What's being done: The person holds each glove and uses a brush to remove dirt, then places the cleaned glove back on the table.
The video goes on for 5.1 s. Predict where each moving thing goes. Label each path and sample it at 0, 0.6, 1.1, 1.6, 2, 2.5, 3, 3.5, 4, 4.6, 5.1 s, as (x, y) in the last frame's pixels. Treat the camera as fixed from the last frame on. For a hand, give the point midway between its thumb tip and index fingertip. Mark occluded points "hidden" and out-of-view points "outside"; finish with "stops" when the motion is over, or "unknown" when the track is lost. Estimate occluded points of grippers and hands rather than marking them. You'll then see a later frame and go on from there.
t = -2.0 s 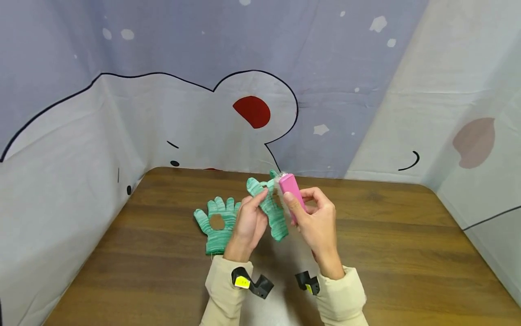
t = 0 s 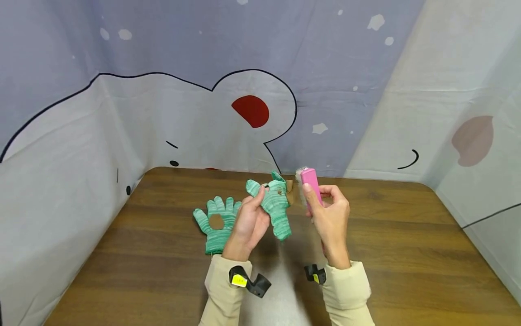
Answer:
light green knit glove: (275, 203) (274, 202) (278, 200) (277, 202) (274, 208) (274, 210) (276, 209) (271, 212) (274, 218) (261, 207) (269, 215)
pink brush with white bristles: (313, 195) (294, 199) (303, 199) (314, 198) (292, 200) (295, 200) (323, 198) (296, 197) (294, 197) (318, 194) (288, 200)
left hand: (269, 188) (270, 186) (272, 187) (269, 188) (274, 190) (270, 196) (270, 194) (272, 197) (275, 199) (255, 196) (270, 194)
right hand: (309, 190) (292, 196) (302, 194) (313, 192) (289, 194) (292, 196) (319, 192) (296, 192) (290, 193) (314, 190) (285, 197)

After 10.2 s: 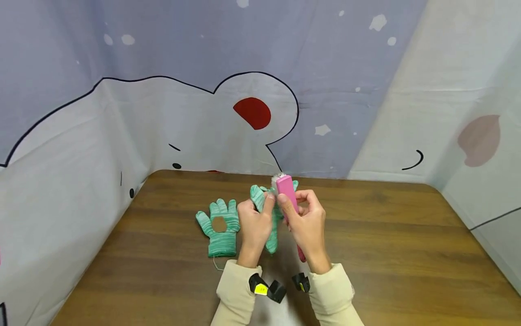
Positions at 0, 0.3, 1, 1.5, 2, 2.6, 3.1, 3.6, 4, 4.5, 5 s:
light green knit glove: (274, 216) (277, 213) (277, 203) (276, 197) (263, 204) (275, 209) (279, 212) (277, 216) stops
pink brush with white bristles: (289, 201) (290, 200) (292, 211) (287, 213) (287, 212) (299, 205) (287, 203) (291, 203) (304, 200) (281, 205) (296, 203)
right hand: (289, 200) (291, 201) (290, 201) (284, 201) (287, 199) (300, 195) (285, 201) (289, 201) (300, 198) (279, 203) (293, 200)

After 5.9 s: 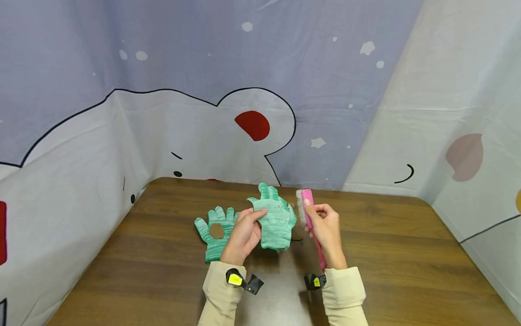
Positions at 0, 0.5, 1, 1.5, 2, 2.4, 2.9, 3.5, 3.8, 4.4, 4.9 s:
light green knit glove: (275, 219) (260, 231) (261, 235) (262, 240) stops
green striped knit glove: (217, 235) (217, 235) (217, 235) (223, 233) (225, 225) (248, 212) (276, 219) (276, 218) (275, 220) (273, 224) (272, 225)
pink brush with white bristles: (308, 214) (317, 217) (318, 221) (315, 221) (314, 220) (307, 219) (295, 207) (285, 208) (285, 208) (285, 214) (286, 214)
round brown dirt patch: (217, 231) (217, 231) (217, 231) (217, 227) (231, 213) (243, 202) (276, 204) hidden hidden hidden hidden
left hand: (265, 206) (251, 213) unknown
right hand: (307, 206) (317, 206) (318, 210) (316, 210) (314, 210) (306, 208) (293, 201) (281, 205) stops

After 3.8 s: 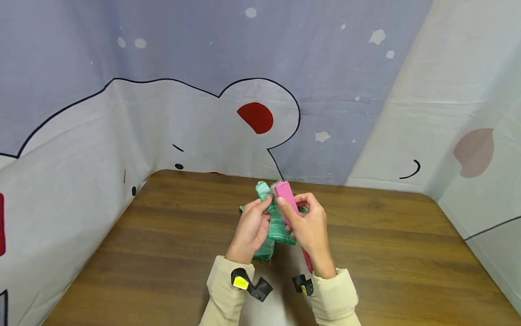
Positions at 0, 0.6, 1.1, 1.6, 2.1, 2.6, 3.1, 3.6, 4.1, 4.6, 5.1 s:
pink brush with white bristles: (288, 205) (288, 211) (289, 211) (289, 208) (301, 205) (300, 204) (286, 205) (305, 208) (327, 205) (328, 206) (295, 208)
round brown dirt patch: hidden hidden hidden hidden hidden (280, 202) (288, 197) (297, 193) (316, 193) (298, 208) hidden
left hand: (276, 195) (278, 204) (278, 204) (279, 206) (278, 206) (274, 204) (272, 206) (269, 203) (271, 204) stops
right hand: (286, 201) (284, 201) (285, 203) (284, 202) (298, 196) (299, 195) (283, 200) (299, 204) (320, 200) (326, 206) (292, 202)

